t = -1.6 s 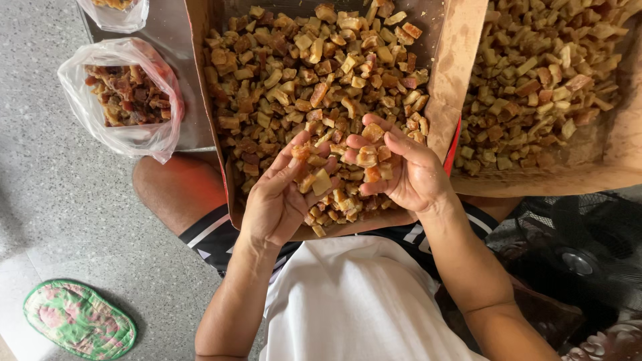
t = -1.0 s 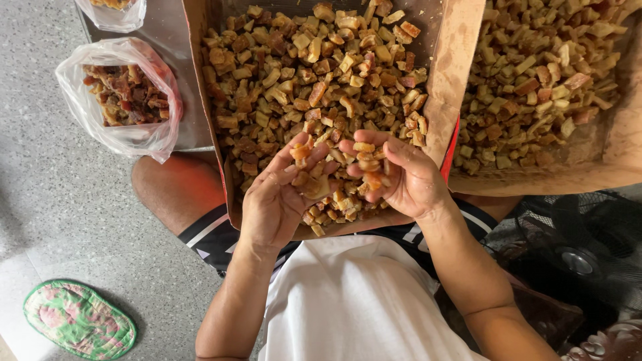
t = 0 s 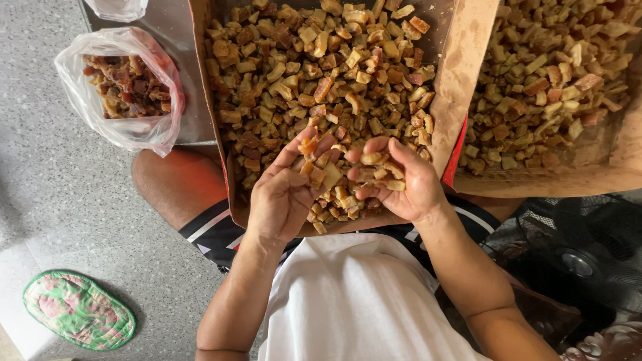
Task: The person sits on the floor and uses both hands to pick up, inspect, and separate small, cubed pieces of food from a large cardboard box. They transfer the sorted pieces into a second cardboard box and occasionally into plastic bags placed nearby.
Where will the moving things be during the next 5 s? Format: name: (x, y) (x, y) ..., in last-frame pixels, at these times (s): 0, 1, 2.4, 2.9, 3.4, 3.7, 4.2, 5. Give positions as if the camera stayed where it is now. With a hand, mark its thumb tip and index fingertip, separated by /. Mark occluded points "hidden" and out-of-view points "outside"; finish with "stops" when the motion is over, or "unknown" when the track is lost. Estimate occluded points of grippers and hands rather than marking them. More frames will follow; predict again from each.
handful of golden food cubes: (371, 168) (357, 166) hidden hidden hidden hidden hidden hidden
handful of golden food cubes: hidden hidden hidden (325, 133) (348, 159) (352, 165) (355, 168) (348, 168)
left hand: (302, 178)/(311, 130) (272, 168)/(308, 148) (309, 131)/(292, 98) (308, 132)/(314, 117) (294, 162)/(313, 146) (289, 156)/(310, 148) (293, 156)/(316, 152) (282, 153)/(311, 135)
right hand: (397, 141)/(370, 146) (380, 145)/(356, 137) (311, 89)/(330, 45) (321, 144)/(318, 123) (388, 137)/(356, 125) (389, 135)/(356, 143) (390, 139)/(355, 136) (387, 146)/(351, 141)

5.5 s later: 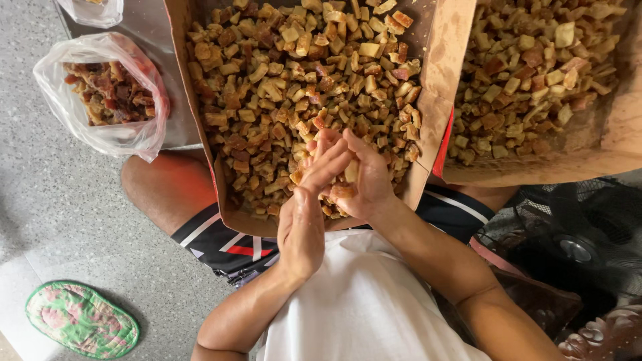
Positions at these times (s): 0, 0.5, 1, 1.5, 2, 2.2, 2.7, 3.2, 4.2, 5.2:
handful of golden food cubes: (343, 174) (539, 85) hidden hidden hidden hidden hidden hidden hidden hidden
handful of golden food cubes: hidden hidden hidden (284, 124) (342, 148) (349, 150) (350, 165) stops
left hand: (299, 192)/(343, 159) (336, 201)/(315, 139) (324, 157)/(316, 145) (264, 144)/(269, 124) (276, 156)/(294, 132) (278, 158)/(294, 132) (302, 165)/(317, 148) (291, 173)/(308, 135) (287, 170)/(307, 135) (276, 158)/(312, 144)
right hand: (354, 137)/(329, 141) (521, 78)/(528, 56) (282, 70)/(282, 13) (292, 133)/(294, 90) (368, 112)/(329, 110) (384, 109)/(347, 107) (383, 123)/(339, 123) (379, 133)/(342, 125) (394, 165)/(344, 120) (390, 136)/(353, 131)

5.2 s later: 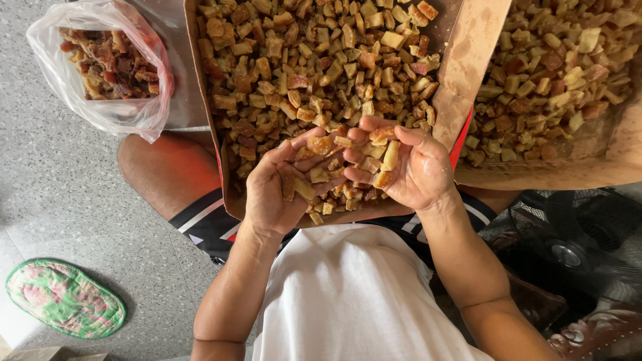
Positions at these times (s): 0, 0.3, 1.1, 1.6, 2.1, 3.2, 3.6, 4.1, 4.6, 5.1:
handful of golden food cubes: (361, 158) (356, 160) (565, 70) hidden hidden hidden hidden hidden hidden hidden
handful of golden food cubes: hidden hidden hidden hidden (337, 128) (355, 155) (356, 156) (355, 159) (354, 159) (348, 160)
left hand: (283, 143)/(321, 131) (302, 158)/(316, 152) (357, 186)/(337, 135) (323, 111)/(317, 87) (323, 114)/(330, 106) (293, 141)/(314, 132) (303, 145)/(321, 126) (291, 142)/(324, 131) (315, 155)/(326, 133) (305, 147)/(329, 136)
right hand: (402, 127)/(365, 120) (384, 129)/(354, 130) (554, 85)/(590, 50) (350, 150)/(357, 81) (351, 108)/(339, 100) (394, 124)/(364, 110) (395, 125)/(358, 107) (398, 121)/(360, 110) (382, 130)/(354, 116) (366, 140)/(345, 124)

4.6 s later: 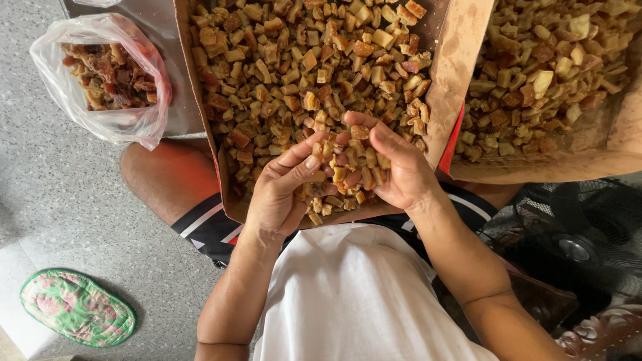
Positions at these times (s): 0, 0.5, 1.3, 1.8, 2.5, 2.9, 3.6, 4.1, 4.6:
handful of golden food cubes: (351, 160) (345, 161) (349, 164) (382, 153) hidden hidden hidden hidden hidden
handful of golden food cubes: hidden hidden hidden hidden hidden hidden (325, 112) (354, 152) (354, 158)
left hand: (312, 158)/(323, 135) (301, 151)/(326, 138) (277, 159)/(308, 141) (292, 166)/(307, 151) (318, 117)/(301, 74) (327, 195)/(311, 136) (316, 124)/(304, 82) (292, 144)/(318, 129) (287, 147)/(308, 139)
right hand: (379, 130)/(350, 117) (363, 140)/(342, 125) (365, 131)/(338, 133) (403, 126)/(381, 119) (338, 71)/(356, 14) (329, 163)/(339, 115) (322, 136)/(326, 91) (389, 114)/(354, 112) (399, 129)/(366, 115)

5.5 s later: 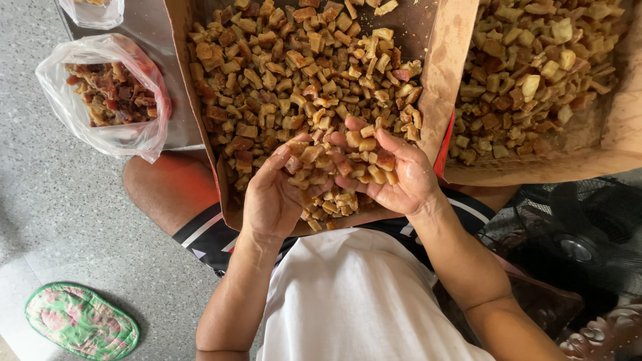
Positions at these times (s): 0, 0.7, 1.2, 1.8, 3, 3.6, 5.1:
handful of golden food cubes: (346, 162) (348, 167) (401, 153) hidden hidden hidden hidden
handful of golden food cubes: hidden hidden hidden hidden (336, 159) (354, 145) (349, 188)
left hand: (280, 151)/(307, 138) (323, 181)/(330, 168) (295, 166)/(293, 150) (345, 217)/(320, 149) (278, 146)/(290, 144) (270, 154)/(297, 125) (333, 188)/(349, 176)
right hand: (385, 129)/(351, 120) (360, 139)/(329, 142) (422, 133)/(398, 128) (472, 132)/(499, 88) (356, 131)/(332, 126) (383, 125)/(350, 97) (351, 140)/(328, 150)

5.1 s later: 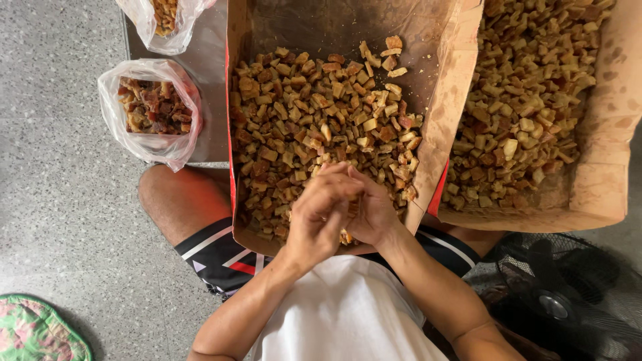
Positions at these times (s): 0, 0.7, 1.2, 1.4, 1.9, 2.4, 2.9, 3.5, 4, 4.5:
handful of golden food cubes: (352, 205) (542, 138) hidden hidden hidden hidden hidden hidden hidden hidden
single golden food cube: hidden hidden hidden (320, 153) (340, 181) (349, 190) (356, 186) (508, 153) hidden hidden
left hand: (340, 202)/(355, 191) (295, 170)/(296, 149) (281, 107)/(270, 96) (326, 167)/(307, 137) (340, 192)/(336, 171) (337, 201)/(336, 175) (339, 198)/(340, 182) (314, 207)/(305, 174) (295, 199)/(269, 170) (272, 186)/(237, 165)
right hand: (357, 167)/(337, 172) (524, 124)/(536, 107) (400, 140)/(403, 120) (356, 161)/(344, 141) (352, 182)/(343, 175) (357, 207)/(363, 165) (369, 184)/(357, 169) (522, 144)/(539, 123) (281, 125)/(279, 93) (262, 142)/(275, 137)

